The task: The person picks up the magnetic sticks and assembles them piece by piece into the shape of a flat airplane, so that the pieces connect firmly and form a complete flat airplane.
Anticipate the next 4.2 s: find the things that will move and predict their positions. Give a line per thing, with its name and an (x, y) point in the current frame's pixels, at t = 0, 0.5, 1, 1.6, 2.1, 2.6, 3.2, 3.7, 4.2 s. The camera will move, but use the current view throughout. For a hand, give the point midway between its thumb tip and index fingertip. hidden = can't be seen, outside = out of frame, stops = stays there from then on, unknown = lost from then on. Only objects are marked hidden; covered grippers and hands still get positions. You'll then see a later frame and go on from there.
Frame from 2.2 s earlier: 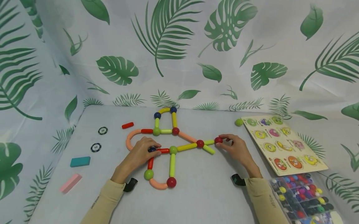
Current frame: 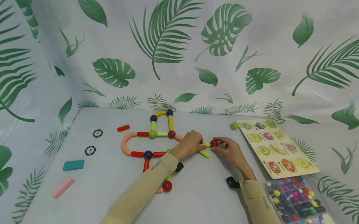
light green magnetic ball: (234, 126) (234, 126) (234, 126) (234, 125) (234, 115) (232, 118) (228, 135) (221, 151) (219, 154)
left hand: (210, 146) (210, 145) (201, 141) (198, 142) (198, 141) (199, 142) (210, 150) stops
right hand: (218, 143) (218, 143) (221, 142) (241, 125) (239, 115) (237, 117) (234, 134) (227, 150) (225, 153)

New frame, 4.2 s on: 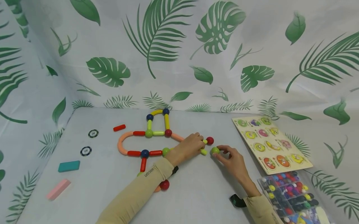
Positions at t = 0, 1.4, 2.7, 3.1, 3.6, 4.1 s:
short red magnetic stick: (119, 128) (119, 128) (175, 144) (193, 159) (192, 163) (191, 163)
left hand: (208, 150) (171, 130) (180, 144) (198, 160) (198, 159) (193, 148)
right hand: (221, 151) (216, 153) (217, 154) (217, 154) (217, 154) (208, 153)

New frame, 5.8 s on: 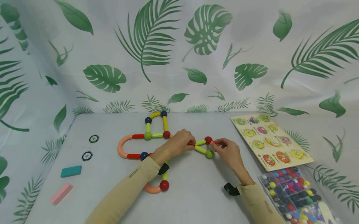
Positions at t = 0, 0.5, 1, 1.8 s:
left hand: (201, 147) (207, 145) (210, 151) (210, 152)

